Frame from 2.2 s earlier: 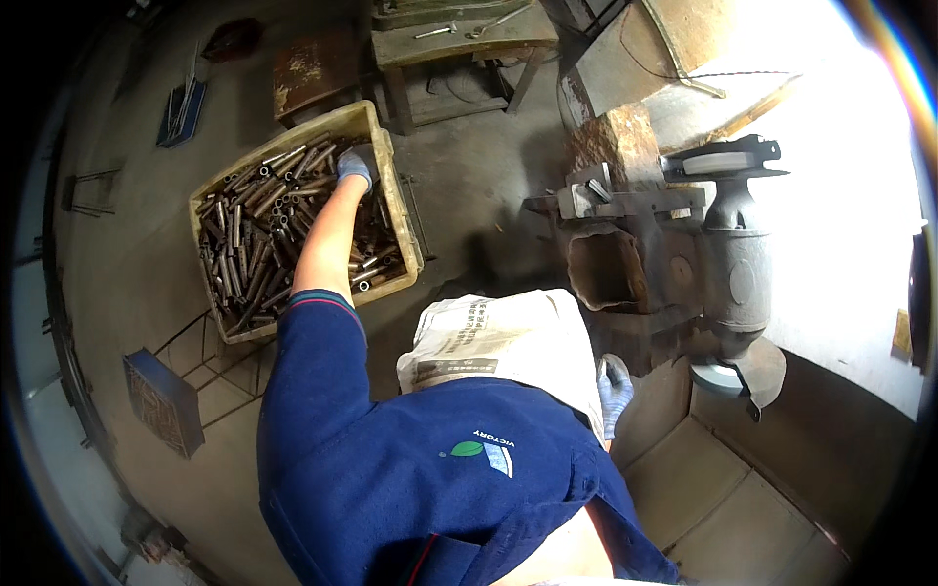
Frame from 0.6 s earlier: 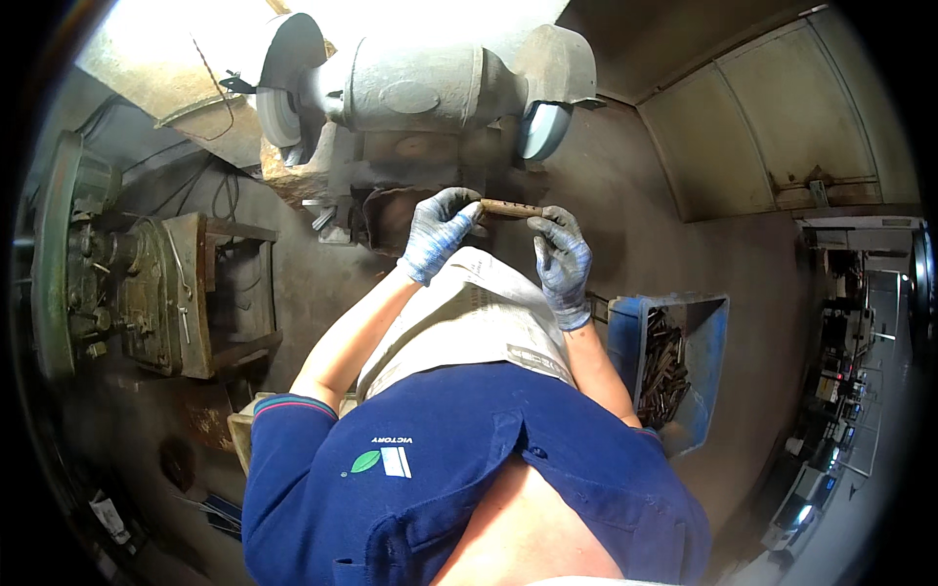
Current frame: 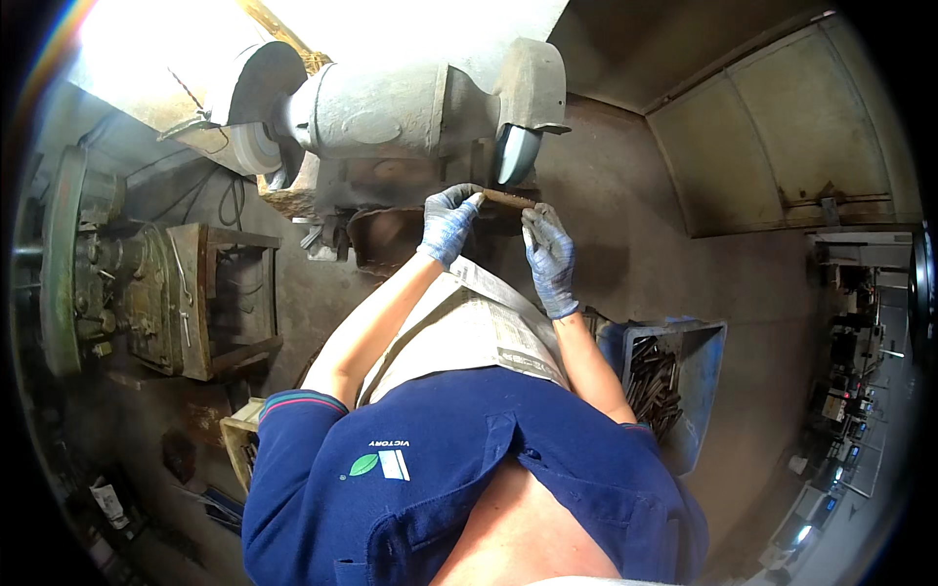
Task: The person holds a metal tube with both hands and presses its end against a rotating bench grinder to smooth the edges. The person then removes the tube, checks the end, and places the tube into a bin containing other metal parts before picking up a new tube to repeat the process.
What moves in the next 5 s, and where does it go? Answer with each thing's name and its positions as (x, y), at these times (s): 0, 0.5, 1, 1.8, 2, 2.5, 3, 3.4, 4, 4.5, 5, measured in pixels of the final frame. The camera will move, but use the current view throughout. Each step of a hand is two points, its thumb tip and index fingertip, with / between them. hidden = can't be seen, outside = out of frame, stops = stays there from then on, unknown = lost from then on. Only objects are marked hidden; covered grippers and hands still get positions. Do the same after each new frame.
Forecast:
metal tube with holes: (506, 199) (521, 196) (485, 189) (482, 187) (477, 185) (498, 223) (509, 209) (516, 194) (498, 191) (486, 187) (462, 204)
left hand: (482, 195)/(485, 192) (501, 191)/(506, 190) (465, 187)/(471, 186) (462, 183)/(467, 185) (455, 183)/(460, 182) (464, 207)/(470, 212) (484, 210)/(486, 204) (495, 193)/(498, 192) (480, 187)/(483, 189) (467, 185)/(470, 186) (440, 205)/(443, 201)
right hand: (523, 229)/(525, 214) (543, 215)/(543, 205) (505, 209)/(506, 201) (503, 207)/(501, 202) (498, 213)/(498, 201) (510, 282)/(523, 242) (526, 246)/(530, 226) (536, 215)/(536, 205) (520, 209)/(519, 203) (508, 208)/(506, 201) (515, 301)/(525, 268)

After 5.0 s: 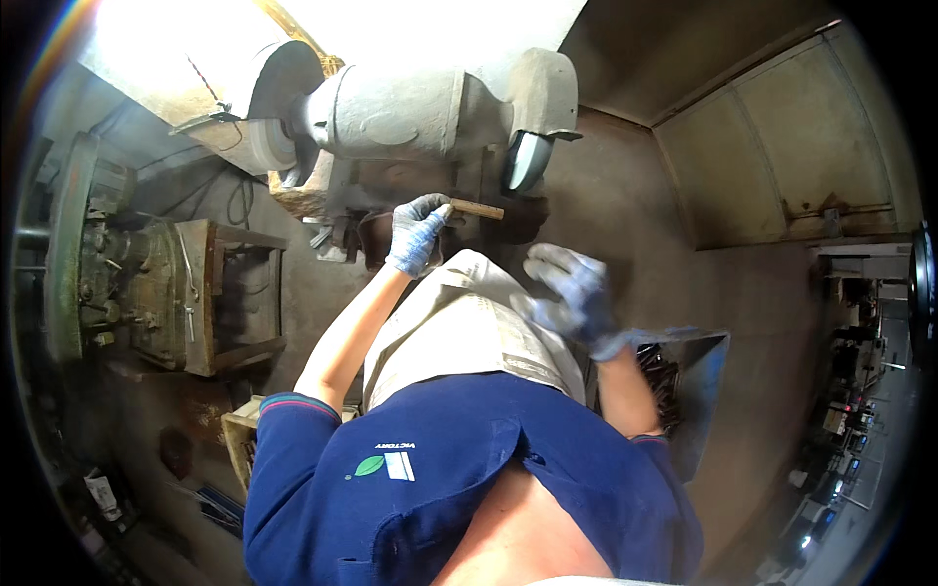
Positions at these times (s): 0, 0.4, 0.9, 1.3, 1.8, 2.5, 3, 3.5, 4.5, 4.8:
metal tube with holes: (473, 208) (482, 231) (476, 237) (501, 249) (536, 309) (585, 330) (578, 331) (654, 370) hidden hidden
left hand: (452, 208)/(454, 205) (457, 228)/(461, 221) (450, 234)/(454, 232) (469, 242)/(474, 240) (503, 297)/(509, 287) (555, 321)/(557, 313) (580, 328)/(569, 316) (475, 286)/(478, 282) (262, 411)/(265, 407) (276, 447)/(274, 446)
right hand: (524, 301)/(534, 270) (537, 488)/(587, 449) (572, 531)/(628, 502) (555, 357)/(574, 323) (523, 358)/(543, 334) (574, 372)/(591, 352) (558, 373)/(578, 354) (640, 378)/(646, 374) (510, 312)/(509, 321) (526, 292)/(528, 300)

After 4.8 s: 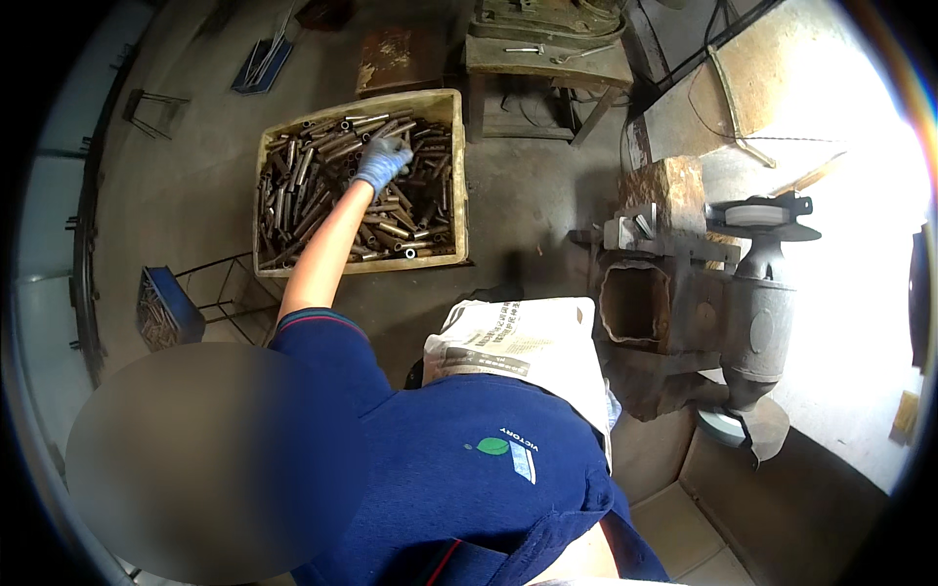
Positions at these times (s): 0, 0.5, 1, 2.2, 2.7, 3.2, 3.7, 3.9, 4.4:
metal tube with holes: hidden hidden (453, 126) (674, 425) (684, 417) (682, 419) (688, 396) (688, 393) (680, 409)
left hand: (408, 154)/(409, 152) (433, 176)/(432, 174) (437, 128)/(446, 124) (674, 399)/(674, 400) (686, 399)/(687, 398) (681, 403)/(682, 405) (688, 378)/(688, 379) (688, 374)/(688, 376) (684, 393)/(684, 396)
right hand: (617, 431)/(605, 431) (608, 421)/(597, 422) (611, 405)/(606, 403) (658, 441)/(667, 440) (668, 437)/(674, 435) (669, 440)/(675, 438) (678, 418)/(680, 416) (677, 414)/(680, 413) (668, 427)/(669, 422)

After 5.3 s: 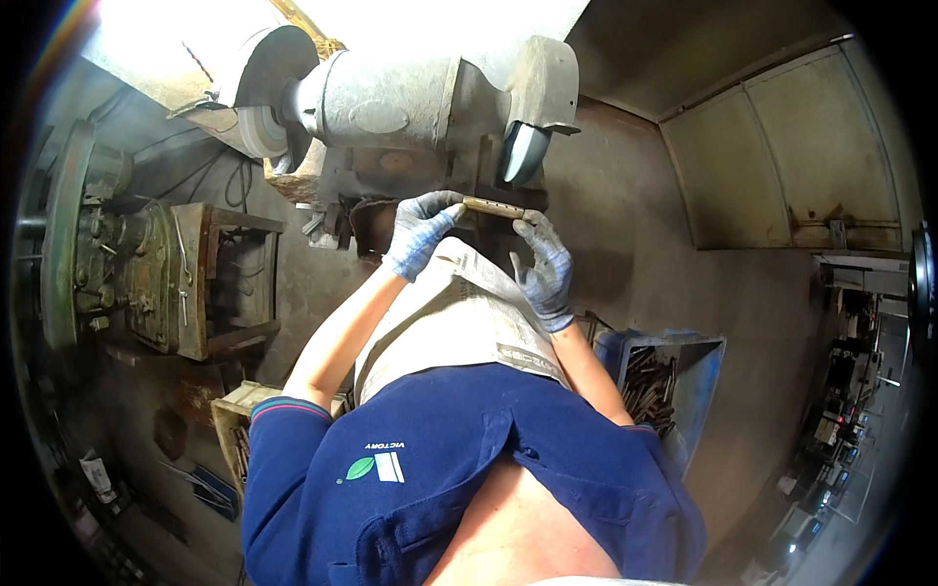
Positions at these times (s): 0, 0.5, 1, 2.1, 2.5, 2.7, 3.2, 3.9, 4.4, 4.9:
metal tube with holes: (492, 208) (503, 216) (518, 195) (491, 210) (503, 213) (509, 209) (519, 191) (498, 189) (499, 189) (491, 202)
left hand: (459, 209)/(463, 201) (464, 214)/(471, 206) (497, 191)/(501, 190) (455, 200)/(461, 199) (473, 201)/(473, 203) (479, 207)/(481, 201) (495, 187)/(498, 188) (480, 186)/(484, 186) (480, 183)/(484, 187) (458, 205)/(462, 199)
right hand: (512, 247)/(517, 222) (513, 273)/(527, 236) (542, 214)/(539, 207) (502, 266)/(516, 230) (514, 265)/(525, 232) (527, 249)/(533, 226) (538, 217)/(539, 205) (521, 211)/(522, 203) (523, 207)/(518, 201) (499, 244)/(512, 213)

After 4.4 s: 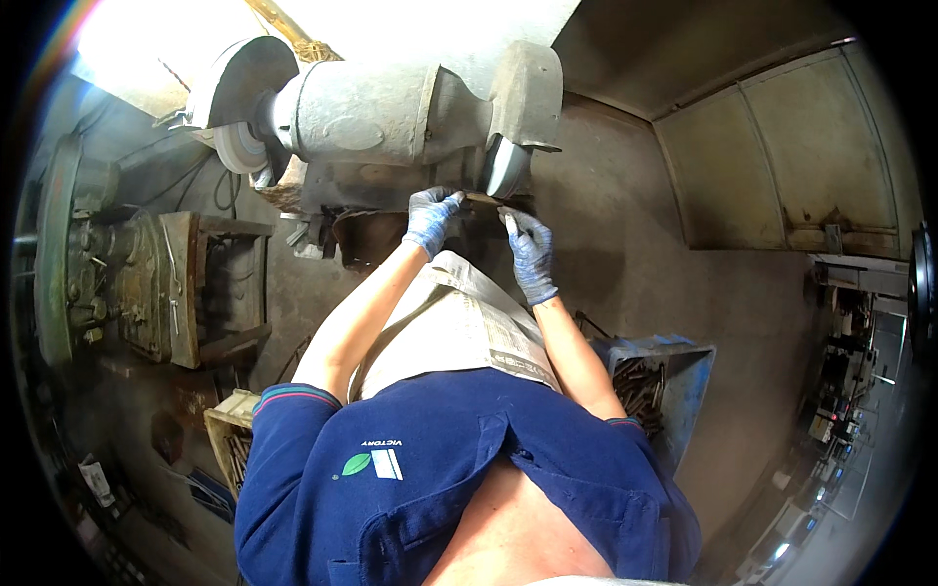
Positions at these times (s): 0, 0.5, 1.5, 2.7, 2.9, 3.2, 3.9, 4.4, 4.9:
metal tube with holes: (482, 199) (471, 216) (647, 397) hidden hidden hidden hidden hidden hidden
metal tube with holes: hidden hidden hidden hidden hidden (251, 439) (388, 283) (480, 247) (502, 208)
left hand: (463, 193)/(467, 197) (439, 218)/(443, 213) (439, 286)/(443, 278) (276, 416)/(274, 413) (279, 422)/(276, 418) (246, 445)/(244, 442) (360, 285)/(363, 278) (449, 238)/(456, 232) (480, 204)/(484, 202)
right hand: (507, 218)/(502, 212) (480, 261)/(493, 229) (620, 419)/(646, 411) (497, 280)/(497, 274) (498, 287)/(498, 281) (501, 300)/(501, 289) (408, 338)/(411, 303) (492, 290)/(495, 267) (524, 233)/(523, 223)

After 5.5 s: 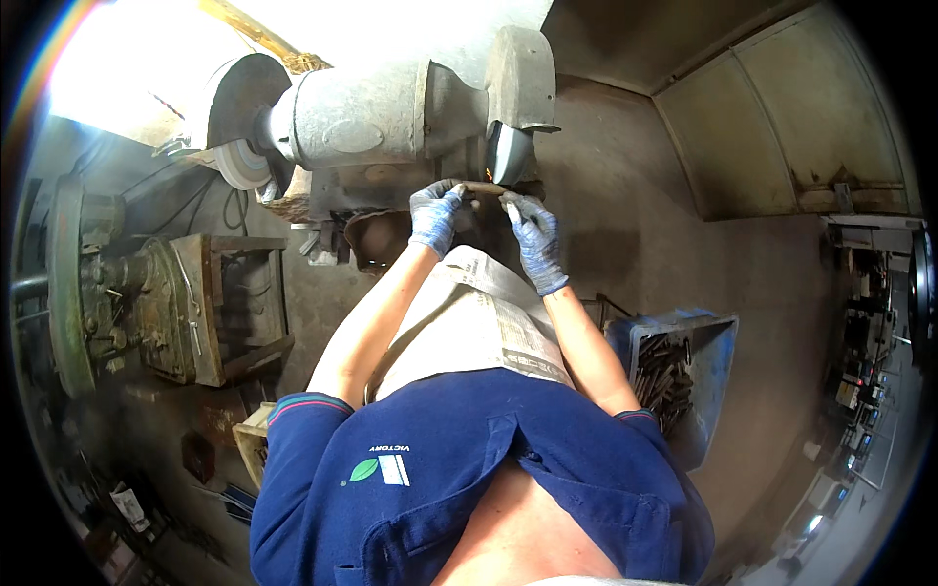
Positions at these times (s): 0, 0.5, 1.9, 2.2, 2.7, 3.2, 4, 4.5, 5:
metal tube with holes: (482, 188) (509, 191) (502, 234) (507, 214) (512, 191) (482, 188) (480, 186) (493, 221) (570, 300)
left hand: (465, 184)/(469, 184) (488, 184)/(492, 187) (465, 212)/(469, 217) (476, 211)/(478, 207) (488, 190)/(490, 190) (462, 188)/(466, 188) (461, 183)/(464, 184) (457, 220)/(462, 212) (539, 281)/(547, 271)
right hand: (507, 207)/(506, 201) (531, 208)/(526, 204) (512, 301)/(525, 252) (524, 266)/(530, 232) (534, 218)/(534, 204) (509, 211)/(507, 200) (505, 204)/(503, 197) (498, 281)/(514, 243) (544, 361)/(583, 332)

